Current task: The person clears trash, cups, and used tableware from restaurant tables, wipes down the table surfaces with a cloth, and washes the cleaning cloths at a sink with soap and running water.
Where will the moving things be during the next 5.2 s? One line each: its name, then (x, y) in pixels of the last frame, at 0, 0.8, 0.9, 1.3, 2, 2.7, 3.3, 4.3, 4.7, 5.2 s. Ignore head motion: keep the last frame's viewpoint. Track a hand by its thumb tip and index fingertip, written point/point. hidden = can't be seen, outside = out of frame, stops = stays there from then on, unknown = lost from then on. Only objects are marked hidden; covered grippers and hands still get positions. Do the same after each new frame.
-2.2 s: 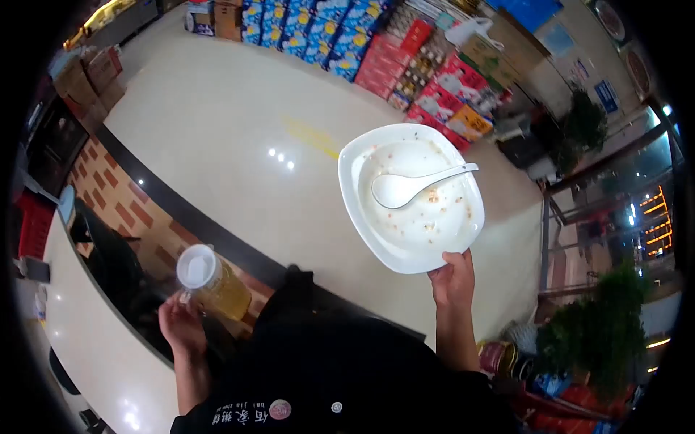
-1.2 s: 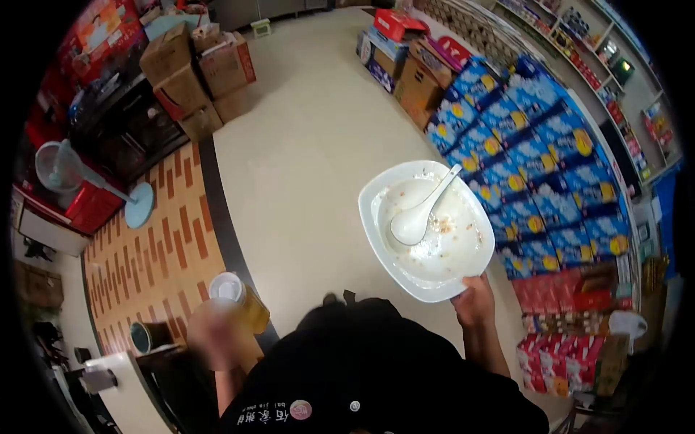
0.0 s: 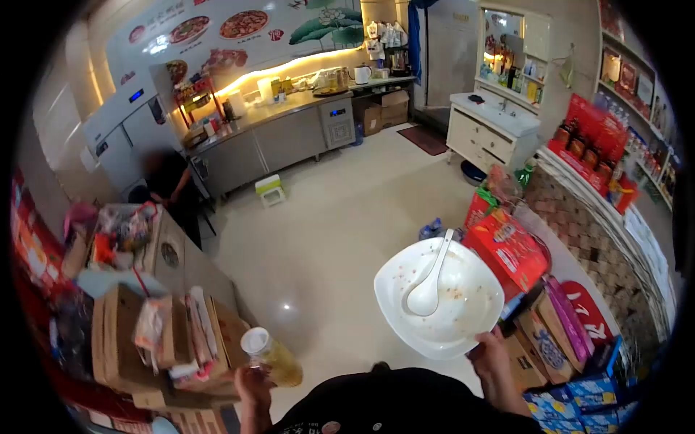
white bowl with ladle: (439, 298) (425, 148) (422, 134) (419, 112) (430, 93) (425, 83) (438, 79) (473, 55) hidden hidden
clear tea pitcher with white lid: (273, 358) (344, 132) (349, 122) (356, 97) (358, 76) (348, 84) (355, 78) hidden hidden hidden
gray and yellow cleaning cloth: (476, 99) (476, 99) (476, 99) (476, 99) (476, 99) (476, 99) (476, 99) (474, 99) (462, 86) (446, 106)
left hand: (241, 365)/(255, 367) (334, 141)/(336, 143) (342, 131)/(342, 133) (349, 104)/(349, 104) (353, 76)/(355, 78) (342, 83)/(341, 85) (361, 85)/(361, 87) (432, 99)/(432, 99) (462, 88)/(459, 90) (445, 107)/(446, 108)
right hand: (477, 337)/(479, 314) (429, 128)/(433, 127) (425, 112)/(428, 114) (416, 93)/(418, 94) (417, 79)/(419, 80) (413, 68)/(418, 70) (431, 63)/(435, 65) (473, 100)/(475, 101) (462, 87)/(462, 90) (439, 105)/(440, 112)

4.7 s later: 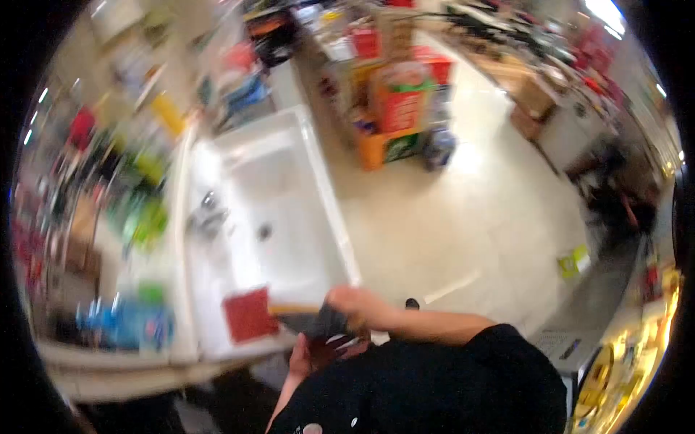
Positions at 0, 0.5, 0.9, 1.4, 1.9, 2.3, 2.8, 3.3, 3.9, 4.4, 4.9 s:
gray and yellow cleaning cloth: (315, 321) (471, 147) (509, 104) (509, 78) (504, 45) (502, 36) (503, 40) (509, 36) (518, 38) (514, 34) (519, 29)
left hand: (311, 332)/(333, 324) (475, 149)/(475, 140) (511, 98)/(510, 99) (504, 79)/(508, 82) (498, 40)/(497, 41) (500, 35)/(499, 34) (497, 35)/(497, 34) (504, 32)/(502, 33) (512, 36)/(513, 35) (508, 31)/(508, 31) (514, 27)/(514, 28)
right hand: (330, 299)/(327, 304) (489, 152)/(481, 154) (520, 107)/(517, 111) (517, 68)/(517, 74) (519, 48)/(512, 50) (506, 34)/(504, 36) (509, 42)/(508, 43) (514, 37)/(513, 38) (522, 39)/(523, 39) (517, 35)/(517, 35) (523, 31)/(524, 31)

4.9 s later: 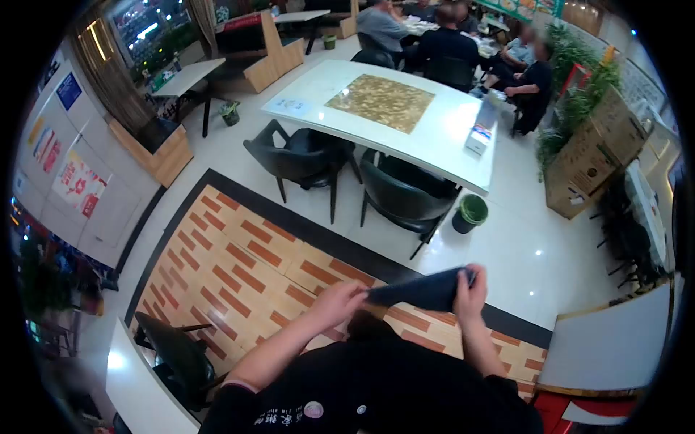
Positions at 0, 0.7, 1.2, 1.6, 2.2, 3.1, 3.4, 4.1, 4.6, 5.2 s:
gray and yellow cleaning cloth: (421, 291) (411, 141) (389, 93) (335, 76) (313, 80) (362, 101) (293, 94) (421, 142) (270, 105) (316, 86)
left hand: (366, 290)/(363, 286) (277, 127)/(277, 126) (270, 109)/(258, 112) (271, 108)/(259, 111) (273, 106)/(260, 108) (268, 108)/(261, 107) (266, 108)/(261, 108) (265, 108)/(259, 114) (223, 138)/(224, 142) (208, 136)/(207, 140)
right hand: (462, 270)/(466, 265) (408, 131)/(423, 128) (383, 83)/(396, 82) (324, 71)/(333, 66) (305, 82)/(302, 80) (364, 91)/(373, 90) (285, 95)/(291, 87) (422, 133)/(433, 133) (265, 108)/(268, 101) (313, 83)/(321, 80)

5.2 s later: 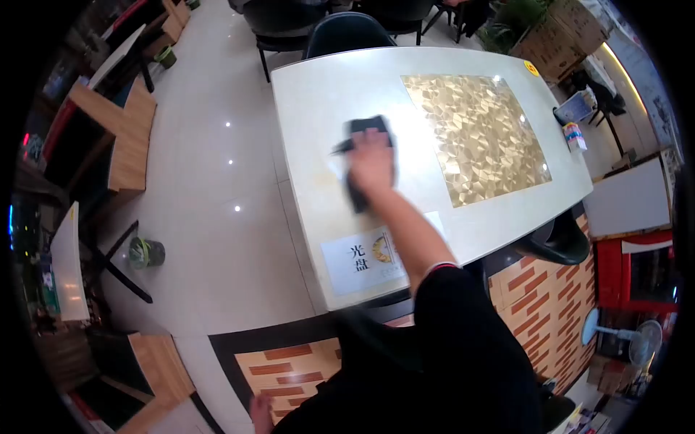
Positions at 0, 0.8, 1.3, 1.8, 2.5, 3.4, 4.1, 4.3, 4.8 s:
gray and yellow cleaning cloth: (368, 157) (456, 192) (354, 67) (250, 79) (225, 49) hidden outside outside outside
left hand: (262, 395)/(265, 396) (195, 197)/(196, 196) (200, 158)/(202, 161) (192, 119)/(193, 124) (164, 98)/(164, 103) (165, 37)/(166, 38) (174, 13)/(174, 15) (178, 6)/(178, 7) outside
right hand: (355, 153)/(362, 135) (461, 176)/(482, 185) (350, 67)/(355, 56) (245, 78)/(256, 80) (225, 44)/(231, 48) (230, 6)/(231, 8) outside outside outside

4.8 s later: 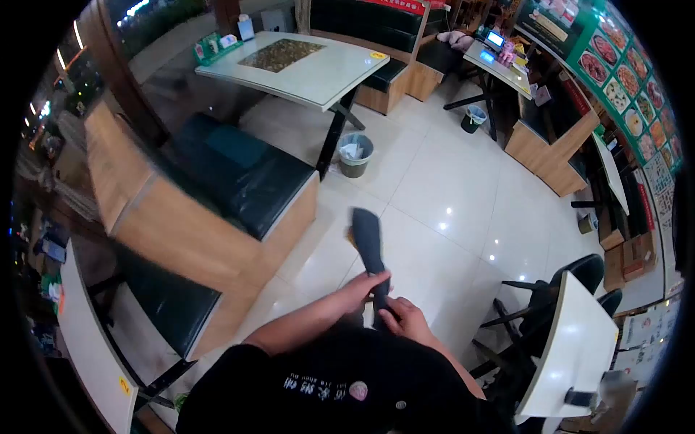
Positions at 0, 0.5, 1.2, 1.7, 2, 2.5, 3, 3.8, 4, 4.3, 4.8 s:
gray and yellow cleaning cloth: (370, 250) (438, 139) (400, 44) (375, 30) (372, 35) (355, 33) (369, 43) (316, 46) (288, 39) (306, 41) (290, 42)
left hand: (384, 276)/(390, 278) (447, 145)/(441, 151) (380, 42)/(376, 43) (369, 31)/(361, 29) (363, 35)/(351, 37) (348, 37)/(342, 33) (352, 45)/(348, 43) (343, 53)/(340, 52) (342, 49)/(339, 47) (347, 46)/(344, 44) (321, 43)/(320, 42)
right hand: (388, 312)/(390, 310) (448, 145)/(442, 152) (414, 37)/(411, 41) (385, 27)/(383, 30) (370, 28)/(367, 30) (362, 31)/(360, 30) (373, 40)/(369, 40) (315, 48)/(306, 46) (285, 39)/(281, 37) (306, 44)/(296, 42) (290, 44)/(280, 44)

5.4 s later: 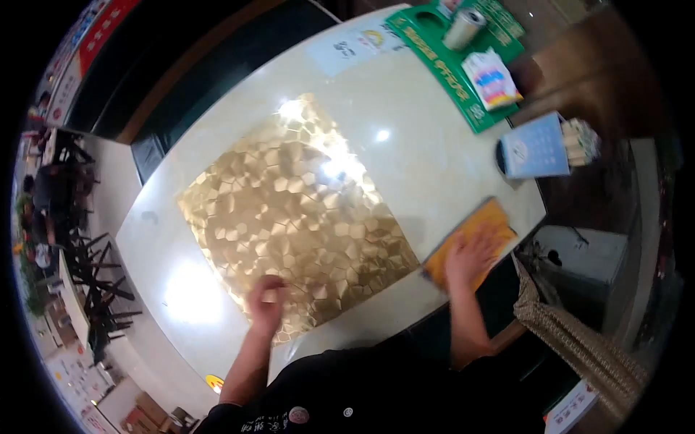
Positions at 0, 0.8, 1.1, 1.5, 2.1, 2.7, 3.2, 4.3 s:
gray and yellow cleaning cloth: (469, 245) (158, 207) (134, 256) (150, 340) (325, 209) (146, 343) (152, 311) (147, 291)
left hand: (276, 291)/(279, 285) (187, 355)/(194, 356) (187, 351)/(192, 350) (182, 351)/(190, 350) (183, 349)/(192, 350) (192, 370)/(201, 368) (194, 352)/(195, 344) (187, 355)/(194, 348)
right hand: (459, 234)/(483, 222) (148, 214)/(139, 196) (127, 264)/(121, 255) (143, 326)/(147, 324) (317, 208)/(318, 190) (144, 338)/(142, 332) (157, 327)/(147, 313) (156, 300)/(147, 284)

